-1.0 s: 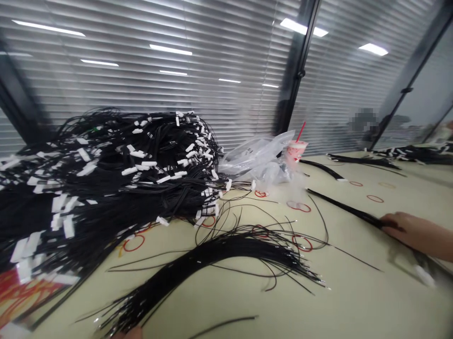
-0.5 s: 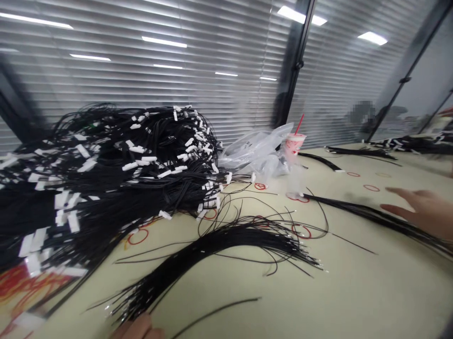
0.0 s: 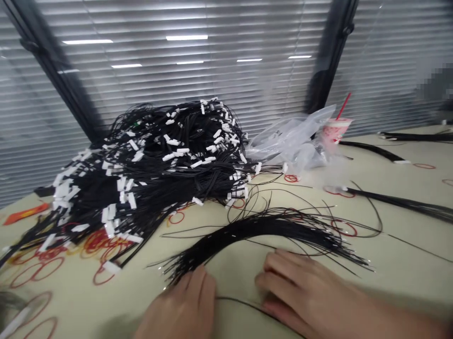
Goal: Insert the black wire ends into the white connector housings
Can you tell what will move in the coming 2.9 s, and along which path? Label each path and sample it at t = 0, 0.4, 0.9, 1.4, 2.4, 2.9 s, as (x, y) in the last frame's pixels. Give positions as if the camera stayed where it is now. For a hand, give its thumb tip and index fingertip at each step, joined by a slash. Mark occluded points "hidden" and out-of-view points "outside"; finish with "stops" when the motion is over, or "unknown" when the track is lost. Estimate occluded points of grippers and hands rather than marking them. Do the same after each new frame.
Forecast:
single black wire: (237, 300) (259, 258) (421, 168) (319, 145) (317, 176) (271, 206)
left hand: (188, 300)/(207, 298) (216, 266)/(226, 264) (230, 255)/(239, 253) (250, 241)/(247, 237) unknown
right hand: (268, 297)/(267, 295) (280, 237)/(285, 247) outside (325, 10)/(304, 10) (346, 89)/(328, 76) (290, 169)/(277, 156)

